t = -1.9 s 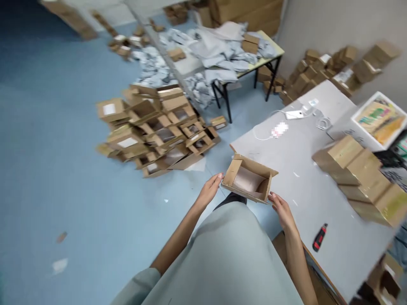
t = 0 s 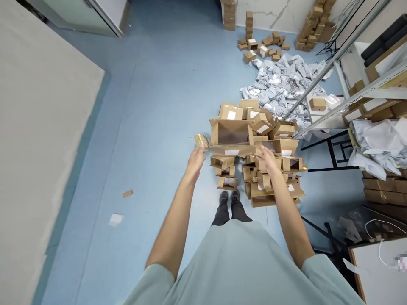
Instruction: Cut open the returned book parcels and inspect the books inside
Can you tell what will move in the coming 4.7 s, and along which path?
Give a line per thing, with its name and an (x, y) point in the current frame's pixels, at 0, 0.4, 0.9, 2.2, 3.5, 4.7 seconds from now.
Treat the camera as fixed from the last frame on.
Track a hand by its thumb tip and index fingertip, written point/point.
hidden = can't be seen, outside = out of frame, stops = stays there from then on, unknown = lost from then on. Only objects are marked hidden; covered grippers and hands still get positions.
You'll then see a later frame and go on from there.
open empty cardboard box: (231, 138) (231, 128) (231, 128) hidden hidden hidden
left hand: (203, 146)/(207, 145) (212, 165)/(214, 169) (243, 213)/(239, 208) outside outside outside
right hand: (259, 146)/(257, 146) (255, 169)/(254, 172) (270, 227)/(263, 220) outside outside unknown

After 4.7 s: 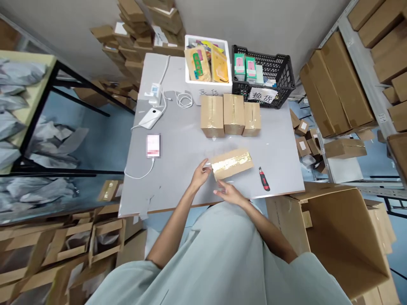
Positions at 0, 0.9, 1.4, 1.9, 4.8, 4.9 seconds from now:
taped cardboard parcel with white label: (231, 164) (212, 176) (213, 172) (214, 174) (205, 181) (207, 181)

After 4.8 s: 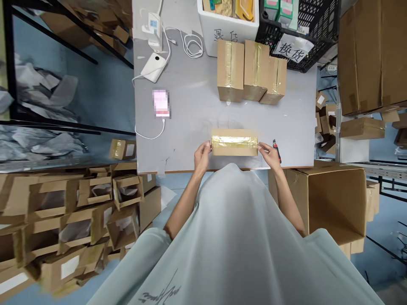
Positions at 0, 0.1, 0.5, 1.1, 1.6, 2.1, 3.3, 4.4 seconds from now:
right hand: (257, 147)/(257, 143) (256, 147)/(256, 145) (258, 153)/(256, 150) (251, 154)/(250, 148) (253, 149)/(252, 147) (252, 154)/(250, 149) (242, 153)/(244, 143) (247, 144)/(242, 145)

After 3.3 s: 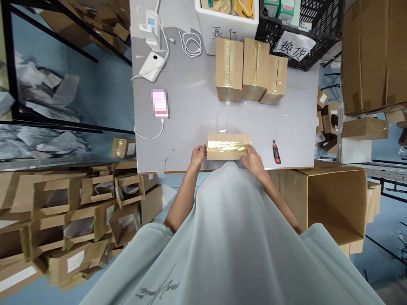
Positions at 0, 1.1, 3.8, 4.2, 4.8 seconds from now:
taped cardboard parcel with white label: (229, 147) (230, 146) (232, 140) (231, 146) (241, 147)
left hand: (204, 143)/(207, 147) (217, 147)/(213, 142) (207, 138)/(212, 141) (207, 143)/(210, 148) (220, 142)/(223, 147)
right hand: (241, 154)/(243, 144) (245, 146)/(241, 146) (254, 140)/(251, 140) (247, 148)/(249, 142) (255, 145)/(260, 142)

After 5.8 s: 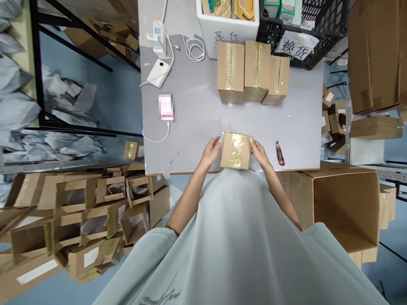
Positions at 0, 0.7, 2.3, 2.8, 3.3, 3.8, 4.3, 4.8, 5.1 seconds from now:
taped cardboard parcel with white label: (236, 151) (233, 140) (226, 149) (226, 149) (226, 149) (226, 149) (235, 147) (241, 145) (240, 146)
row of three taped cardboard parcels: (254, 73) (254, 73) (253, 74) (256, 77) (282, 81) (282, 72) stops
red and black utility knife: (280, 153) (280, 153) (280, 153) (280, 153) (280, 153) (281, 153) (276, 145) (259, 137) (244, 146)
left hand: (222, 140)/(222, 138) (222, 148)/(222, 145) (219, 89)/(210, 86) (232, 89)/(224, 82) (257, 94)/(252, 86) (219, 118)/(212, 113) (224, 152)/(213, 137) (230, 158)/(220, 135) (230, 160)/(225, 135)
right hand: (250, 139)/(245, 141) (241, 147)/(242, 145) (269, 98)/(279, 97) (275, 97)/(281, 93) (299, 95)/(306, 94) (274, 148)/(278, 146) (275, 150)/(276, 149) (261, 140)/(266, 142) (244, 149)/(251, 148)

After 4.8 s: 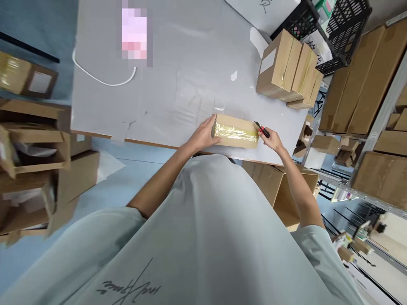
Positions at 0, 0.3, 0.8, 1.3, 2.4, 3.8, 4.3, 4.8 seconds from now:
taped cardboard parcel with white label: (235, 131) (235, 132) (236, 132) (237, 131) (236, 131) (230, 131) (218, 131) (236, 132)
red and black utility knife: (263, 130) (247, 135) (231, 133) (230, 131) (248, 135) (259, 138) (254, 135) (260, 135)
left hand: (222, 142)/(216, 112) (225, 145)/(222, 114) (224, 145)/(224, 114) (223, 144)/(224, 114) (223, 141)/(223, 116) (228, 125)/(217, 111) (202, 117)/(192, 106) (224, 123)/(223, 117)
right hand: (259, 133)/(262, 136) (242, 137)/(247, 138) (225, 136)/(234, 134) (222, 133)/(235, 133) (245, 136)/(249, 138) (252, 138)/(252, 141) (248, 133)/(242, 141) (257, 134)/(255, 131)

